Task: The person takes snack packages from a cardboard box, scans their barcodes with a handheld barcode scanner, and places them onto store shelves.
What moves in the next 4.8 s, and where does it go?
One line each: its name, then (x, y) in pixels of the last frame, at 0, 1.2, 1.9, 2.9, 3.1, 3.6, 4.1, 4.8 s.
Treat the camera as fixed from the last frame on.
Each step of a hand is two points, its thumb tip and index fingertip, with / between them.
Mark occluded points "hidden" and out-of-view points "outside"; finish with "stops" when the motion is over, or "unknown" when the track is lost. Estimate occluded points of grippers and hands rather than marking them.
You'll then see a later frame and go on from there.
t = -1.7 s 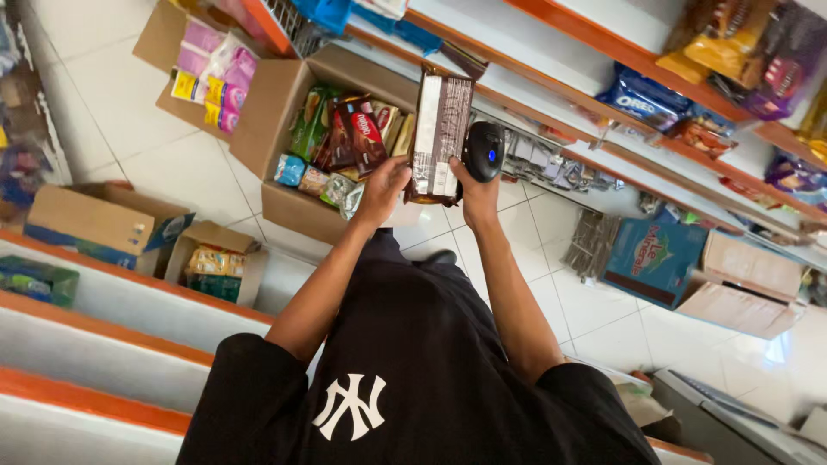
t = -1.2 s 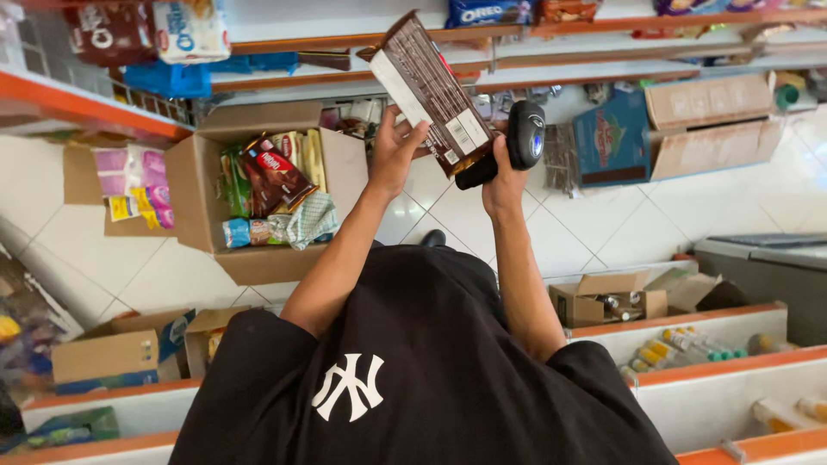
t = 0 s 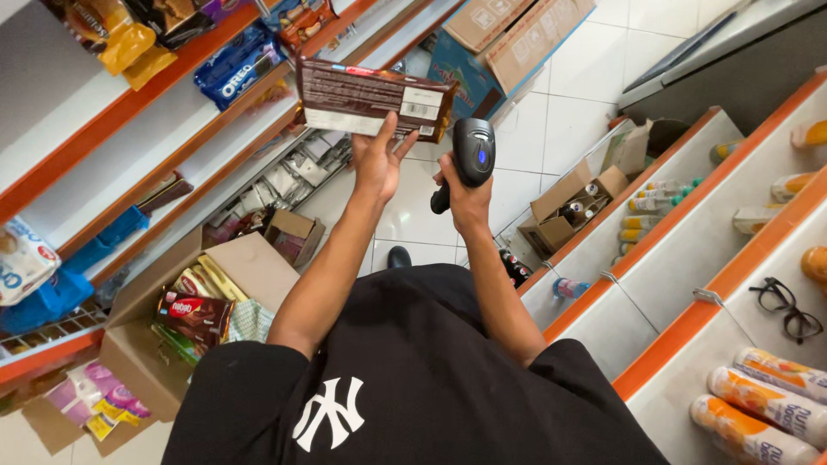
brown Nabati wafer package: (375, 101) (388, 82) (392, 107) (387, 96) (394, 93) (394, 92) (393, 91) (364, 148)
black handheld barcode scanner: (470, 155) (450, 148) (464, 146) (440, 155) (443, 153) (446, 148) (448, 147) (426, 145)
left hand: (391, 117)/(381, 106) (406, 99)/(395, 87) (412, 123)/(399, 105) (404, 112)/(396, 100) (409, 108)/(402, 97) (410, 108)/(403, 97) (410, 109)/(405, 97) (353, 143)/(350, 138)
right hand: (442, 161)/(447, 157) (421, 161)/(425, 161) (440, 154)/(441, 150) (414, 171)/(415, 174) (416, 169)/(418, 171) (418, 165)/(421, 169) (419, 164)/(423, 168) (415, 151)/(408, 142)

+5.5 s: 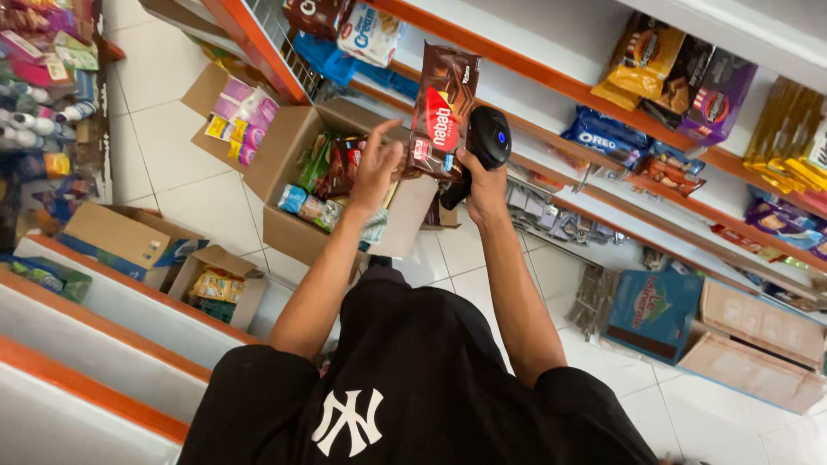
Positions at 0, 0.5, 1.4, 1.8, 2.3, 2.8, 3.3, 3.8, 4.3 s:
brown Nabati wafer package: (442, 112) (423, 27) (485, 87) (599, 196) (714, 230) (789, 187) (802, 163) (788, 162) (787, 146)
black handheld barcode scanner: (486, 142) (470, 63) (512, 140) (611, 253) (716, 304) (780, 237) (816, 201) (823, 217) (813, 206)
left hand: (402, 145)/(401, 122) (395, 66)/(387, 51) (442, 142)/(442, 124) (547, 227)/(557, 211) (655, 259)/(660, 244) (709, 203)/(726, 176) (712, 173)/(762, 154) (724, 165)/(758, 137) (733, 158)/(761, 129)
right hand: (460, 152)/(474, 129) (441, 69)/(448, 64) (476, 142)/(490, 141) (576, 241)/(593, 239) (682, 287)/(694, 285) (754, 230)/(778, 231) (783, 196)/(802, 197) (787, 201)/(799, 202) (786, 187)/(786, 195)

